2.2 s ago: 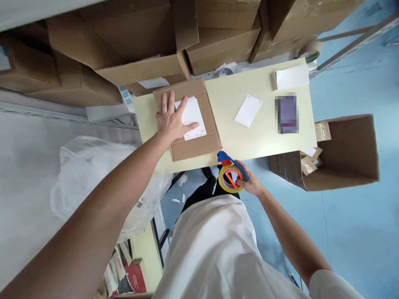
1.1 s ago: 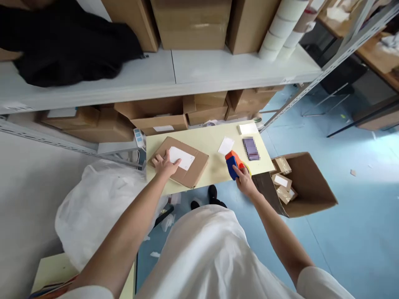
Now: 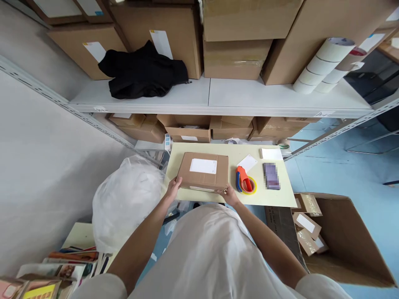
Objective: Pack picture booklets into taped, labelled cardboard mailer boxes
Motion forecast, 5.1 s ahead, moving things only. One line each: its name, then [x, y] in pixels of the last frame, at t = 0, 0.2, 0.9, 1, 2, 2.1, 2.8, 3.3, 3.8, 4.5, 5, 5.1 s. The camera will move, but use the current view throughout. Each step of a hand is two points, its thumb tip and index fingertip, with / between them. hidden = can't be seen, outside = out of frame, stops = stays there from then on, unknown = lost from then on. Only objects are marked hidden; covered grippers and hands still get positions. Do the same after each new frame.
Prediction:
orange and blue tape dispenser: [246, 181] [246, 181] [246, 181] [246, 181] [246, 181] [246, 181] [246, 181] [244, 178] [268, 86] [257, 91] stops
white adhesive label: [247, 164] [247, 164] [247, 164] [247, 164] [246, 161] [246, 161] [247, 161] [247, 161] [247, 161] [246, 161] [241, 170] [247, 161]
left hand: [181, 177]/[184, 177] [183, 174]/[182, 174] [198, 177]/[197, 162] [201, 180]/[199, 164] [221, 168]/[219, 160] [222, 168]/[220, 161] [219, 171]/[218, 165] [211, 172]/[205, 160] [212, 172]/[206, 159] [230, 177]/[226, 164] [243, 171]/[241, 165] [250, 165]/[244, 161]
right hand: [217, 189]/[218, 181] [226, 175]/[224, 176] [208, 180]/[210, 165] [207, 181]/[208, 166] [245, 172]/[245, 162] [245, 172]/[245, 163] [246, 169]/[245, 170] [242, 192]/[241, 187] [259, 100]/[265, 97] [242, 173]/[245, 162] [252, 166]/[249, 167] [254, 167]/[249, 166]

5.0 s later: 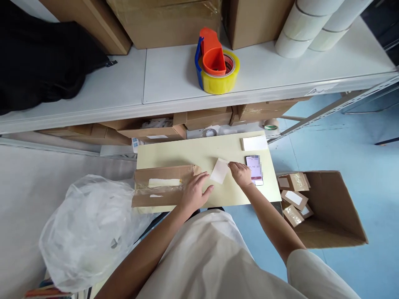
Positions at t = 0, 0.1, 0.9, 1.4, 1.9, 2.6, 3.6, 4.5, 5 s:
white adhesive label: [219, 171] [222, 164] [215, 173] [205, 173] [198, 159] [201, 183] [143, 229] [162, 224] [213, 175]
label backing paper: hidden hidden hidden hidden hidden hidden hidden [138, 207] [135, 160]
left hand: [213, 186]/[212, 175] [220, 177]/[216, 168] [214, 169]/[215, 166] [211, 164]/[207, 169] [199, 148]/[199, 151] [182, 208]/[188, 196] [119, 268]/[136, 253] [130, 229]/[134, 231] [129, 159]/[132, 159]
right hand: [231, 167]/[228, 166] [231, 170]/[226, 167] [219, 173]/[219, 172] [218, 170]/[217, 173] [228, 161]/[224, 163] [203, 193]/[216, 174] [135, 266]/[122, 263] [169, 242]/[174, 243] [217, 197]/[221, 197]

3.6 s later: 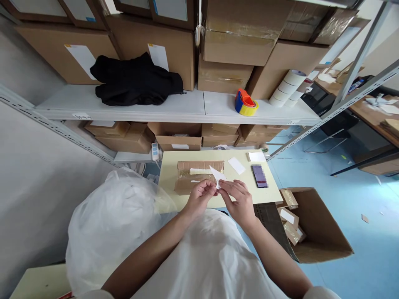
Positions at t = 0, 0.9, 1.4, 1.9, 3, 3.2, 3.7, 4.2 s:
white adhesive label: [218, 176] [221, 178] [244, 154] [236, 156] [206, 190] [204, 185] [201, 172] [202, 172]
label backing paper: hidden [211, 165] [184, 151] hidden hidden hidden hidden hidden
left hand: [217, 187]/[215, 189] [206, 179]/[205, 184] [181, 149]/[181, 150] unknown
right hand: [221, 191]/[215, 187] [237, 182]/[236, 187] [253, 167]/[253, 171] [243, 166]/[243, 169] [222, 188]/[223, 193] [219, 184]/[220, 189] [214, 173]/[214, 175] [211, 172]/[213, 165]

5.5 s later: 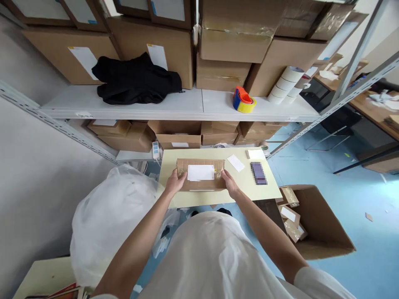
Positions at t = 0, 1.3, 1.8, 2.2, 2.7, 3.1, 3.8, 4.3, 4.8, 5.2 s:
brown cardboard mailer box: [201, 174] hidden [291, 221] stops
white adhesive label: [201, 173] hidden [310, 204] hidden hidden hidden hidden hidden hidden hidden
yellow and green picture booklet: hidden hidden outside outside outside outside outside outside [115, 283] [200, 201]
left hand: [186, 173]/[181, 170] [313, 207]/[303, 192] [238, 201]/[232, 197] [172, 234]/[170, 228] outside outside outside outside outside [191, 217]/[192, 215]

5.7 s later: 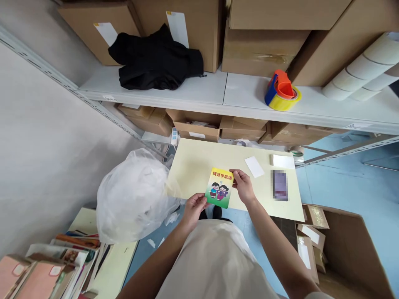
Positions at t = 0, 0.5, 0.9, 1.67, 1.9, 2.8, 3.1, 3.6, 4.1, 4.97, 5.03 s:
yellow and green picture booklet: [219, 188] [217, 184] [225, 178] [229, 178] [230, 178] [241, 180] [239, 177] [227, 172] [192, 156] [187, 150] [187, 150]
left hand: [207, 199]/[208, 198] [205, 188]/[208, 186] [211, 182]/[213, 179] [216, 189]/[217, 183] [216, 188]/[216, 184] [236, 186]/[234, 186] [236, 187]/[235, 186] [222, 183]/[217, 174] [184, 164]/[185, 158] [178, 159]/[181, 154] [179, 158]/[181, 153]
right hand: [233, 171]/[229, 173] [227, 176]/[226, 168] [230, 167]/[231, 166] [245, 167]/[241, 164] [247, 171]/[242, 164] [253, 166]/[245, 163] [254, 185]/[246, 182] [239, 180]/[234, 176] [197, 159]/[197, 159] stops

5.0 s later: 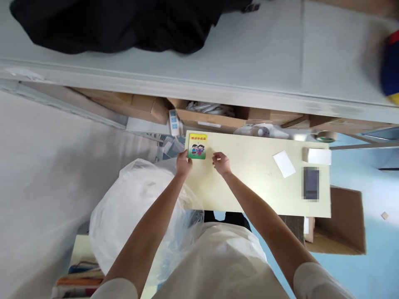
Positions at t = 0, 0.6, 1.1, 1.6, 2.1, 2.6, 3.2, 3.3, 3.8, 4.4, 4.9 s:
orange and blue tape dispenser: [391, 68] [391, 68] outside [277, 186] [271, 183] [271, 182] [279, 188] stops
clear plastic bag of white foam wrap: [137, 212] [137, 212] [137, 212] [137, 212] [137, 212] [137, 212] [137, 212] [137, 212] [137, 212] [145, 217] [119, 262]
left hand: [189, 159]/[190, 151] [380, 122]/[352, 98] outside [284, 202]/[280, 189] unknown

